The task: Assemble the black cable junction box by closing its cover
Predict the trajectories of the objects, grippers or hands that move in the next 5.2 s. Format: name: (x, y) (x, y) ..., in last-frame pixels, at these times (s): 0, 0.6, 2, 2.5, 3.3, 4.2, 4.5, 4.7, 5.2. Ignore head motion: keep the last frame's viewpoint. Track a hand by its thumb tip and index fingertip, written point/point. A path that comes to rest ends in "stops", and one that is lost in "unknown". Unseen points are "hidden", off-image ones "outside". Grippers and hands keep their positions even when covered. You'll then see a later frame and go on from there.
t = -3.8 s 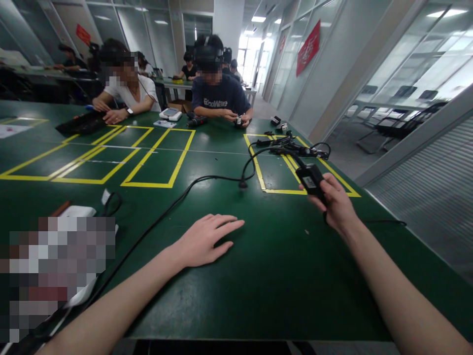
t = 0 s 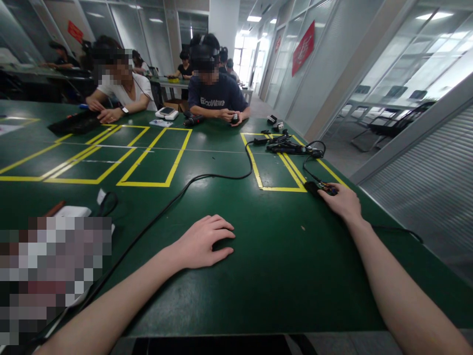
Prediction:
green circuit board with black power cables: hidden (241, 264) (241, 233) (238, 231) (234, 227) (230, 239) (235, 234) stops
black junction box cover: hidden (222, 248) (232, 225) (235, 216) (235, 210) stops
black junction box base: hidden (241, 290) (235, 249) (236, 241) stops
left hand: (232, 251)/(235, 241) (240, 272)/(233, 248) (220, 234)/(221, 234) (217, 234)/(217, 236) (214, 230)/(217, 231) (209, 233)/(202, 239) (215, 234)/(209, 239) (218, 234)/(216, 235) (216, 234)/(214, 238)

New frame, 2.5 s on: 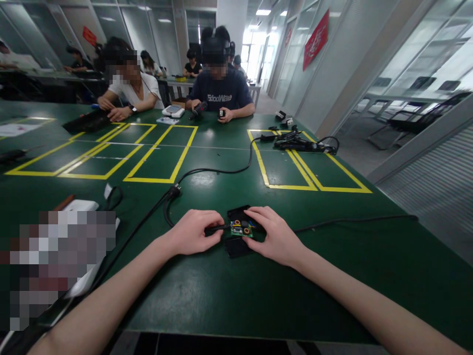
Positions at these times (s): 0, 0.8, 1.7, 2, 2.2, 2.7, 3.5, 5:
green circuit board with black power cables: (242, 229) (238, 225) (234, 236) (239, 232) (241, 231) (239, 231) stops
left hand: (220, 231)/(220, 233) (218, 227)/(220, 228) (212, 230)/(205, 236) (218, 231)/(212, 236) (221, 231)/(219, 232) (219, 231)/(217, 235) (222, 229)/(224, 232) (231, 232)/(239, 207)
right hand: (246, 236)/(240, 214) (243, 233)/(235, 214) (252, 235)/(250, 236) (256, 231)/(253, 230) (258, 230)/(256, 230) (252, 240)/(254, 233) (248, 223)/(243, 210) (249, 223)/(240, 210)

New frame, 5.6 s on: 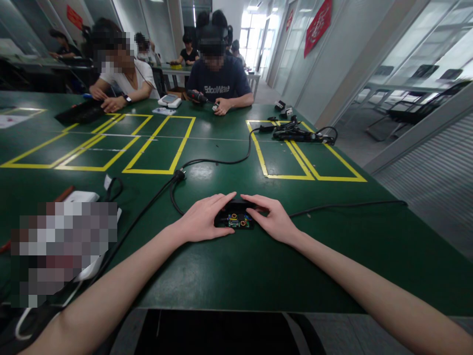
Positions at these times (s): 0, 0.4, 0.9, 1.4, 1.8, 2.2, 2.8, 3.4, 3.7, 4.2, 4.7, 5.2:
black junction box cover: (239, 207) (238, 207) (238, 206) (239, 206) (238, 206) (239, 207) (240, 215) (238, 220) (238, 219) (238, 217) (243, 219) (238, 216)
left hand: (232, 231)/(238, 194) (231, 232)/(238, 199) (231, 231)/(238, 200) (232, 231)/(238, 197) (232, 231)/(238, 196) (232, 230)/(238, 197) (232, 231)/(237, 212) (233, 230)/(237, 217) (233, 228)/(234, 218) (237, 228)/(236, 215) (241, 228)/(233, 220) (243, 223)/(227, 224)
right hand: (247, 210)/(236, 198) (248, 210)/(234, 200) (248, 209)/(235, 199) (248, 211)/(235, 197) (247, 213)/(235, 195) (246, 217)/(236, 195) (246, 218)/(236, 211) (246, 227)/(236, 221) (246, 229)/(237, 221) (241, 224)/(236, 213) (241, 228)/(241, 220) (246, 224)/(236, 211)

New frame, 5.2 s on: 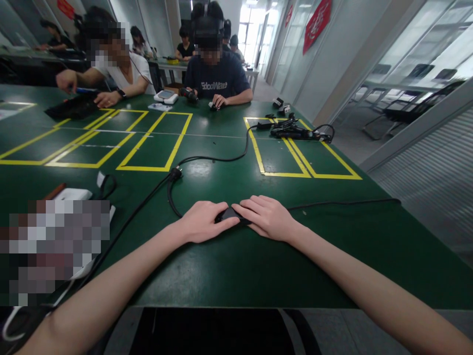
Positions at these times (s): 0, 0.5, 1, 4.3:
left hand: (238, 220)/(223, 221) (240, 224)/(220, 225) (237, 223)/(224, 219) (229, 221)/(233, 220)

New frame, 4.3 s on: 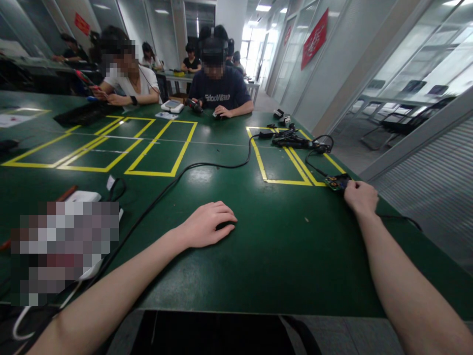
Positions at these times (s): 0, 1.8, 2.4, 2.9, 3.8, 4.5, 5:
green circuit board with black power cables: hidden hidden (244, 240) (245, 226) (240, 225) (238, 221) (234, 217)
black junction box cover: hidden hidden (244, 225) (242, 210) (237, 205) stops
black junction box base: hidden hidden (258, 258) (247, 245) (239, 233) stops
left hand: (233, 227)/(237, 225) (233, 227)/(237, 227) (245, 255)/(237, 235) (229, 244)/(241, 220) (231, 232)/(231, 217) (230, 228)/(235, 214) (232, 224)/(236, 207)

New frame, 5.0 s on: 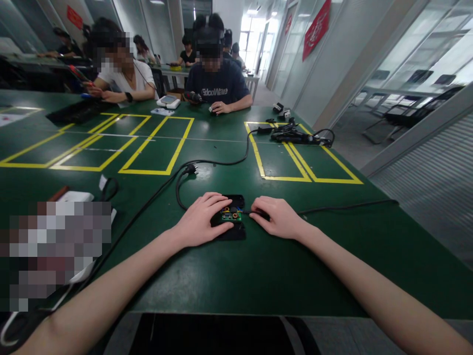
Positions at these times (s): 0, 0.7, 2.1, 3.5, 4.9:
green circuit board with black power cables: (231, 215) (232, 214) (231, 225) (230, 220) (231, 220)
left hand: (229, 222)/(233, 205) (215, 214)/(221, 205) (208, 220)/(206, 224) (212, 220)/(211, 223) (219, 211)/(218, 210)
right hand: (252, 214)/(255, 216) (242, 227)/(239, 200) (252, 217)/(250, 221) (250, 221)/(245, 220) (244, 208)/(237, 198)

